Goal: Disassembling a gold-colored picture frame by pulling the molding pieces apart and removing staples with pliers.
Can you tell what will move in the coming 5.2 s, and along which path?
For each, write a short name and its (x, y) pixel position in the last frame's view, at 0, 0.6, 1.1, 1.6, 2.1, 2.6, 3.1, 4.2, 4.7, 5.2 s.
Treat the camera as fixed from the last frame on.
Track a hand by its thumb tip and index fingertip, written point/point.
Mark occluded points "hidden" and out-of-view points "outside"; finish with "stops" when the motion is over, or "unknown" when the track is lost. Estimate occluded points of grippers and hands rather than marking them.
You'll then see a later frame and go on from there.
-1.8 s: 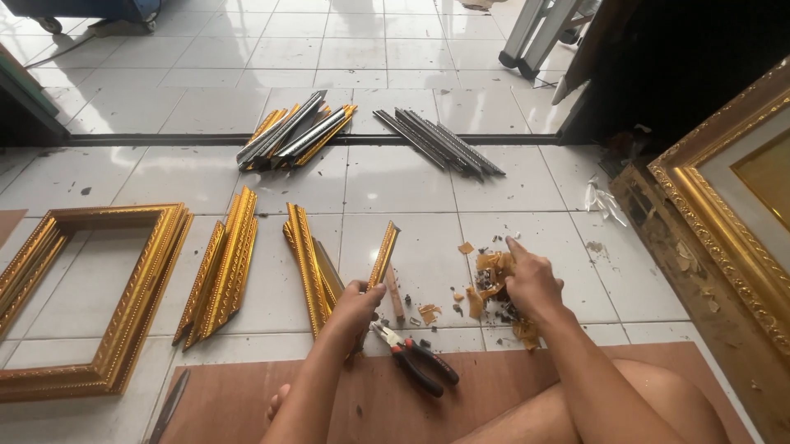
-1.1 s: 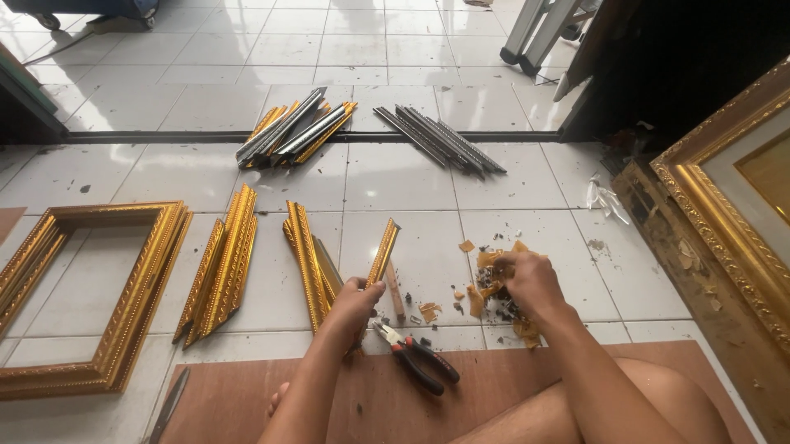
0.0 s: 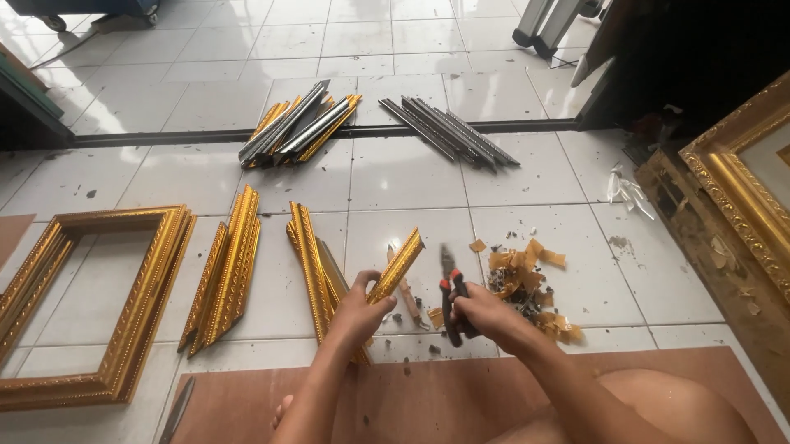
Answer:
gold frame molding piece: (380, 289) (401, 299) (391, 279) (399, 285) (400, 288) (398, 291) (396, 296) (384, 294) (392, 292) (399, 293)
black and orange pliers: (454, 294) (432, 294) (453, 276) (440, 285) (446, 289) (450, 290) (446, 302) (453, 286) stops
left hand: (396, 302)/(382, 277) (451, 321)/(411, 289) (405, 271)/(396, 283) (419, 286)/(399, 290) (419, 289)/(398, 289) (417, 296)/(399, 293) (414, 296)/(399, 299) (408, 286)/(389, 304) (411, 284)/(394, 298) (417, 284)/(401, 298)
right hand: (455, 312)/(450, 304) (437, 308)/(442, 309) (447, 290)/(450, 283) (432, 286)/(428, 291) (427, 312)/(431, 294) (445, 318)/(436, 301) (446, 321)/(430, 299) (452, 296)/(456, 291) (438, 290)/(434, 301) (438, 292)/(438, 302)

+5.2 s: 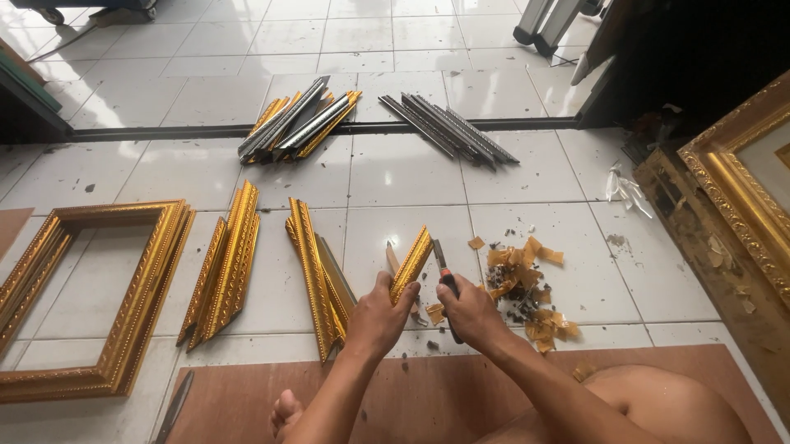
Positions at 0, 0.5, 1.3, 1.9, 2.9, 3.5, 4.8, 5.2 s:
gold frame molding piece: (399, 289) (400, 295) (406, 312) (384, 299) (381, 303) (390, 298) (379, 276) (398, 298)
black and orange pliers: (448, 286) (444, 296) (443, 287) (466, 270) (454, 279) (452, 285) (447, 270) (443, 268)
left hand: (417, 279)/(400, 294) (423, 286)/(407, 303) (449, 323)/(424, 294) (406, 285)/(398, 307) (402, 295)/(392, 316) (415, 283)/(403, 294) (406, 280)/(389, 272) (434, 293)/(411, 284)
right hand: (437, 288)/(438, 298) (438, 291)/(430, 299) (428, 307)/(434, 292) (462, 279)/(469, 280) (454, 289)/(461, 286) (435, 278)/(435, 288) (435, 282)/(445, 279) (436, 277)/(435, 287)

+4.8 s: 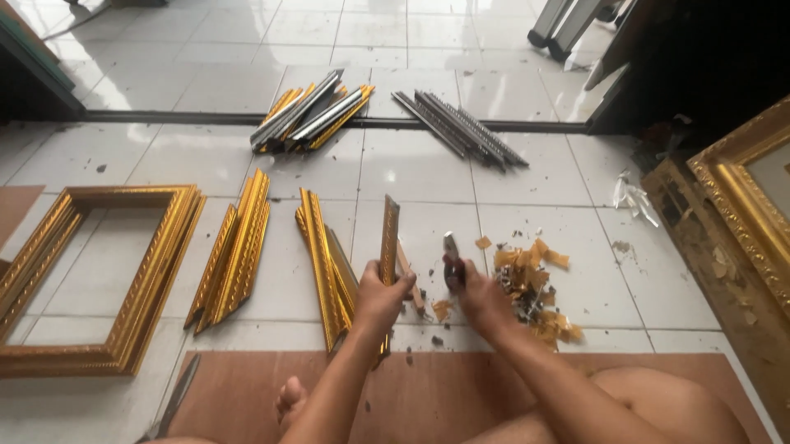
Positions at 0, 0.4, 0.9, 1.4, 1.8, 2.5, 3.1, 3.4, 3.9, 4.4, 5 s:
gold frame molding piece: (388, 274) (406, 296) (404, 292) (402, 283) (405, 285) (404, 280) (414, 286) (410, 286) (411, 285) (411, 289) (410, 293)
black and orange pliers: (454, 271) (451, 269) (450, 273) (453, 276) (457, 277) (453, 281) (456, 287) (462, 285) (457, 290) stops
left hand: (415, 279)/(397, 271) (442, 293)/(419, 283) (431, 289)/(411, 284) (425, 273)/(411, 283) (430, 277)/(413, 286) (430, 272)/(412, 282) (438, 282)/(416, 285) (431, 282)/(411, 283) (434, 280)/(411, 280) (433, 283)/(414, 284) (433, 288)/(415, 289)
right hand: (443, 282)/(452, 280) (444, 277)/(442, 287) (447, 283)/(444, 284) (445, 277)/(443, 297) (446, 281)/(444, 294) (440, 291)/(445, 274) (445, 299)/(443, 275) (458, 302)/(445, 291) (452, 301)/(435, 295) (456, 301)/(445, 304) (450, 306)/(439, 304)

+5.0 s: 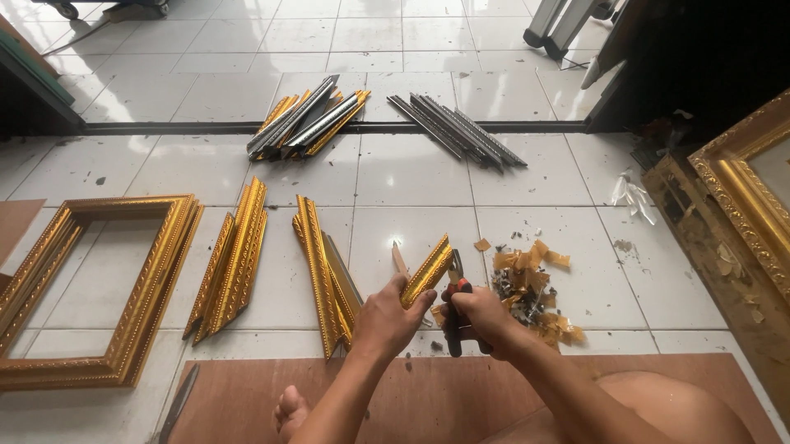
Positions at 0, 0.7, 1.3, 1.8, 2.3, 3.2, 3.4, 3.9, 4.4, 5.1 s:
gold frame molding piece: (409, 296) (405, 296) (399, 311) (416, 317) (420, 316) (414, 314) (387, 295) (371, 300) (346, 291) (400, 290)
black and orange pliers: (458, 297) (456, 299) (457, 331) (459, 330) (459, 330) (459, 330) (459, 330) (460, 345) (461, 319) (461, 281)
left hand: (432, 290)/(413, 292) (424, 286)/(410, 295) (412, 275)/(417, 304) (435, 287)/(436, 317) (439, 288)/(439, 315) (429, 282)/(437, 304) (392, 282)/(389, 281) (401, 288)/(365, 289) (373, 282)/(357, 278) (436, 293)/(415, 283)
right hand: (450, 308)/(439, 306) (455, 308)/(431, 296) (447, 333)/(450, 323) (457, 266)/(459, 262) (470, 264)/(465, 274) (466, 262)/(463, 297) (439, 291)/(445, 313) (447, 300)/(432, 302) (454, 340)/(462, 339) (451, 294)/(464, 295)

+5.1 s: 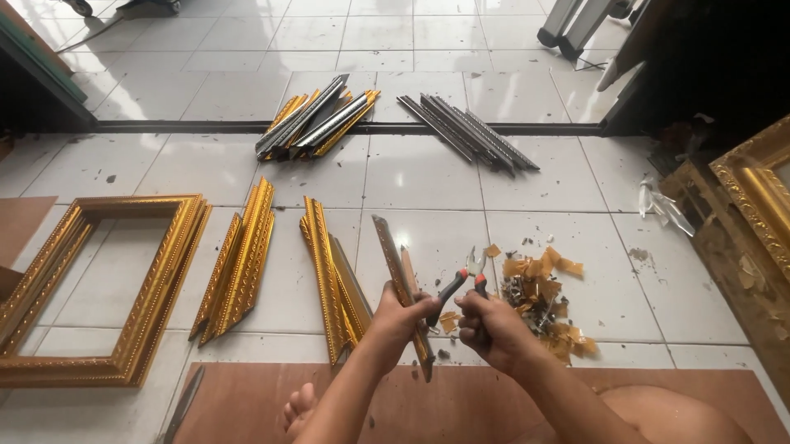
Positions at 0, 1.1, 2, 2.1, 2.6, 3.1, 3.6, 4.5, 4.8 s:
gold frame molding piece: (404, 296) (337, 288) (345, 289) (346, 286) (356, 277) (375, 284) (371, 284) stops
black and orange pliers: (467, 287) (433, 330) (424, 345) (425, 348) (441, 353) (450, 362) stops
left hand: (441, 300)/(420, 289) (345, 262)/(335, 277) (356, 267)/(351, 271) (356, 263)/(351, 269) (369, 258)/(364, 272) (392, 269)/(388, 284) (362, 262)/(382, 265) stops
right hand: (456, 301)/(470, 302) (437, 349)/(432, 338) (436, 366)/(419, 361) (434, 369)/(414, 356) (436, 344)/(445, 343) (415, 316)/(411, 317) (495, 291)/(498, 272) (458, 290)/(465, 276) (405, 330)/(404, 329)

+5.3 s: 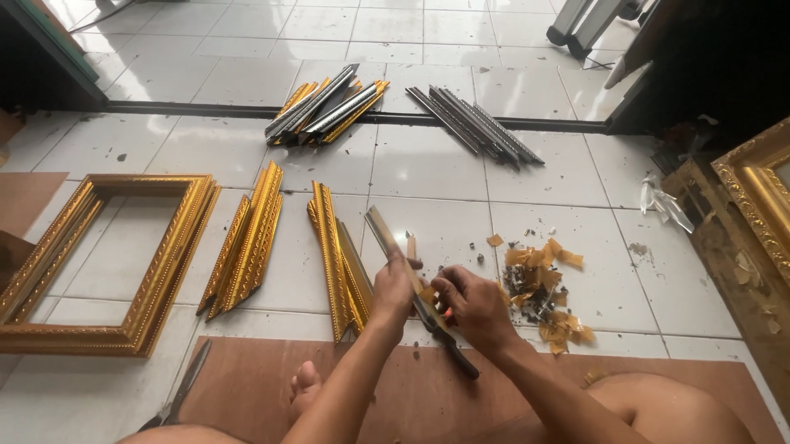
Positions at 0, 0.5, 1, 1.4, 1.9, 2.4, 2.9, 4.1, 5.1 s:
gold frame molding piece: (400, 266) (398, 297) (396, 290) (395, 284) (400, 274) (403, 288) (408, 287) (409, 290) (406, 284)
strip of brown tape: (427, 296) (552, 216) (511, 250) (504, 245) (495, 240) (491, 245) hidden hidden hidden
clump of brown tape scraps: (537, 260) (537, 260) (537, 260) (537, 260) (546, 252) (550, 251) (547, 251) (558, 258) (563, 259)
left hand: (390, 242)/(423, 268) (395, 258)/(414, 299) (385, 250)/(416, 285) (379, 249)/(413, 275) (381, 245)/(419, 259) (384, 256)/(419, 272) (393, 254)/(426, 273) (397, 256)/(429, 275) (385, 251)/(423, 267)
right hand: (426, 278)/(431, 290) (599, 226)/(602, 230) (540, 270)/(549, 270) (474, 268)/(484, 228) (497, 258)/(502, 250) (477, 254)/(484, 231) (483, 245)/(480, 248) (561, 238)/(567, 218) (416, 305)/(418, 264)

